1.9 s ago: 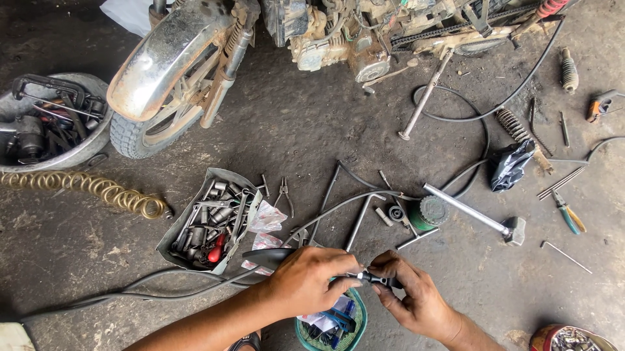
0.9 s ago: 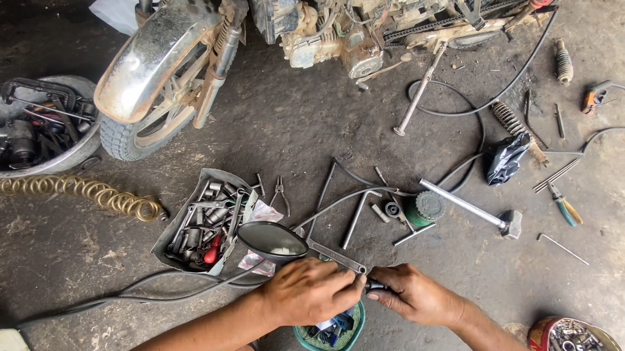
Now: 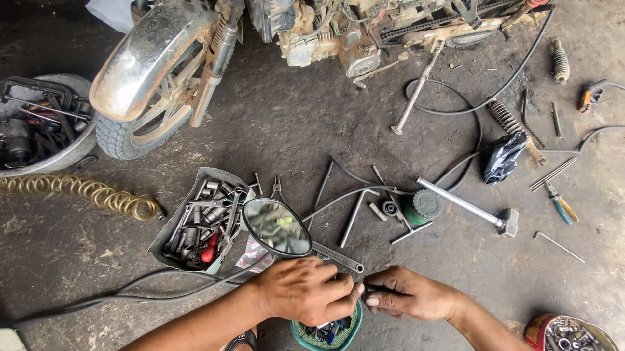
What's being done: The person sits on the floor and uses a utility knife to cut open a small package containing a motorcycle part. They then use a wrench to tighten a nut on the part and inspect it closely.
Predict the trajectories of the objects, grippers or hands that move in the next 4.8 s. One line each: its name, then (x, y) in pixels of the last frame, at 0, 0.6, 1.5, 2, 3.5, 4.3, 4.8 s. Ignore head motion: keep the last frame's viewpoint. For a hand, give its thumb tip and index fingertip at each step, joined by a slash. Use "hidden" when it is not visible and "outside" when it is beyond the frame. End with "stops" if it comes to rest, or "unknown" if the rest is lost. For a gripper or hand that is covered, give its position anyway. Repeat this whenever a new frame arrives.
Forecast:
black oval rear-view mirror with stem and clamp: (277, 228) (277, 222) (268, 223) (268, 246) (325, 274) (261, 267) (329, 272)
left hand: (344, 304)/(353, 294) (338, 310)/(353, 297) (340, 296)/(350, 286) (343, 289)/(350, 277) (346, 285)/(335, 277) (347, 280)/(341, 266) (350, 284)/(338, 274)
right hand: (368, 303)/(378, 313) (367, 280)/(376, 312) (366, 300)/(360, 292) (368, 298)/(362, 278) (363, 291)/(355, 266) (362, 285)/(357, 265) (364, 288)/(365, 271)

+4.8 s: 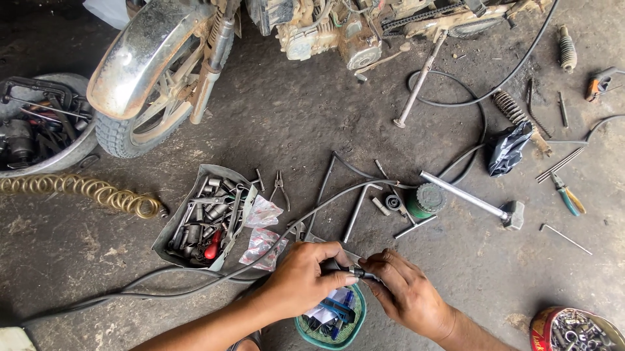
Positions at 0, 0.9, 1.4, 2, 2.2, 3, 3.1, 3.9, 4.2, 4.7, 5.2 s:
black oval rear-view mirror with stem and clamp: (332, 268) (264, 266) (267, 242) (267, 260) (262, 275) (264, 255) (265, 252) (264, 276) (254, 294) (321, 314) (359, 304)
left hand: (353, 280)/(341, 270) (351, 283)/(344, 269) (342, 291)/(351, 279) (346, 298)/(348, 286) (349, 297)/(346, 285) (338, 293)/(345, 281) (334, 296)/(345, 282) (348, 300)/(344, 289) (354, 297)/(343, 285) (349, 262)/(342, 259) (323, 246)/(334, 246)
right hand: (367, 283)/(367, 267) (369, 287)/(367, 261) (368, 295)/(369, 298) (364, 301)/(365, 298) (363, 300)/(363, 291) (361, 300)/(366, 300) (361, 298)/(369, 307) (363, 304)/(366, 297) (367, 301)/(367, 286) (356, 270)/(367, 230) (345, 288)/(343, 274)

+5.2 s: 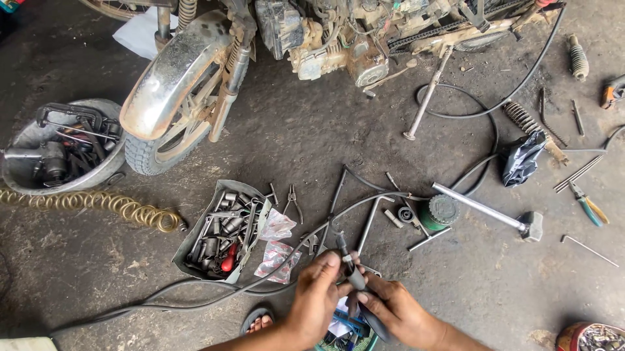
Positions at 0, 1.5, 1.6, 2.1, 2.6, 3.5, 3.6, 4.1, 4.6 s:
black oval rear-view mirror with stem and clamp: (371, 317) (398, 347) (401, 348) (410, 343) outside outside outside outside (435, 313)
left hand: (333, 259)/(345, 259) (330, 283)/(321, 275) (331, 281)/(320, 277) (329, 282)/(323, 275) (323, 284)/(320, 274) (328, 282)/(317, 273) (334, 282)/(317, 275) (326, 291)/(324, 284) (331, 307)/(325, 301)
right hand: (357, 302)/(355, 287) (359, 292)/(361, 310) (357, 293)/(354, 308) (352, 302)/(339, 286) (348, 300)/(334, 291) (343, 301)/(337, 308) (342, 301)/(337, 307) (346, 310)/(335, 291) (353, 325)/(342, 299)

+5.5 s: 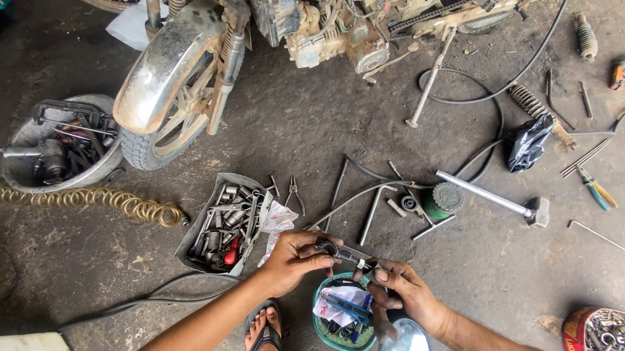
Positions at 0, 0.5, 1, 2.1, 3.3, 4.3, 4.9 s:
black oval rear-view mirror with stem and clamp: (403, 334) (386, 332) (374, 323) (342, 295) (325, 283) (220, 241) (225, 228)
steel adjustable wrench: (350, 251) (350, 251) (350, 251) (350, 251) (339, 245) (362, 241) (349, 271)
left hand: (330, 261)/(338, 245) (335, 259)/(342, 242) (335, 261)/(345, 245) (337, 272)/(355, 272) (317, 327)/(318, 323) (299, 258)/(285, 250) (299, 255)/(303, 240)
right hand: (379, 270)/(357, 283) (378, 269)/(354, 277) (370, 278)/(350, 273) (347, 301)/(348, 290) (353, 265)/(360, 259) (383, 259)/(384, 254) (354, 291)/(358, 275)

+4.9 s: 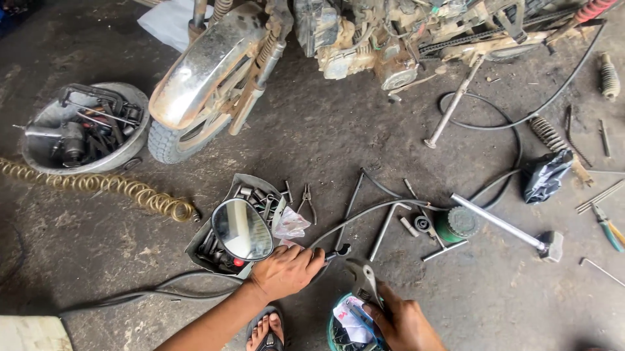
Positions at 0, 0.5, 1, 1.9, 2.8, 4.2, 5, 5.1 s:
black oval rear-view mirror with stem and clamp: (243, 230) (253, 236) (263, 242) (260, 253) (270, 268) hidden (273, 309) (276, 315)
steel adjustable wrench: (367, 288) (366, 285) (366, 282) (367, 280) (365, 281) (394, 303) (371, 272) (375, 284)
left hand: (314, 265)/(319, 250) (318, 274)/(324, 260) (329, 277)/(330, 267) (329, 277)/(324, 277) (340, 282)/(331, 274) unknown
right hand: (366, 307)/(370, 291) (365, 302)/(376, 282) (368, 294)/(375, 282) (366, 296)/(372, 294) (365, 298)/(368, 282) (385, 283)/(388, 277) (385, 281)/(395, 278) (378, 293)/(378, 293)

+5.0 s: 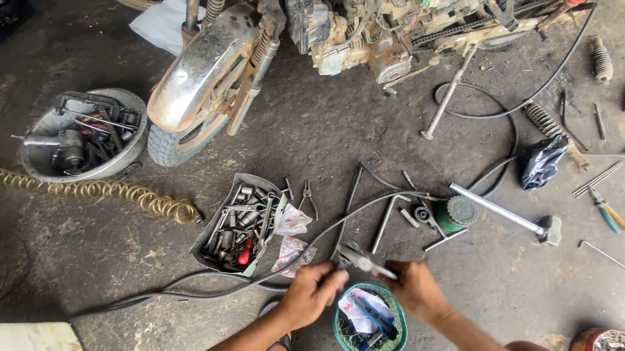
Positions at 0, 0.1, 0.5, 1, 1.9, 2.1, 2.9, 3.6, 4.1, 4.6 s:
black oval rear-view mirror with stem and clamp: (273, 308) (277, 314) (331, 334) (323, 326) (333, 248) (316, 236) (329, 258) (274, 267) (279, 249) (265, 270)
steel adjustable wrench: (369, 266) (373, 278) (380, 304) (383, 263) (399, 230) (383, 260) (363, 264) (385, 248) (376, 280) (410, 275)
left hand: (338, 269)/(334, 288) (352, 290)/(343, 306) (381, 342)/(383, 337) (347, 295)/(356, 288) (337, 257)/(335, 269) (323, 241)/(312, 231) (339, 262)/(329, 251) (339, 298)/(328, 289) (360, 297)/(355, 270) (342, 273)/(331, 255)
right hand: (383, 275)/(393, 271) (377, 287)/(377, 287) (359, 277)/(366, 278) (371, 282)/(373, 295) (390, 250)/(390, 270) (382, 274)/(388, 290) (365, 284)/(368, 289) (420, 231)/(363, 247) (364, 261)/(357, 268) (397, 272)/(406, 265)

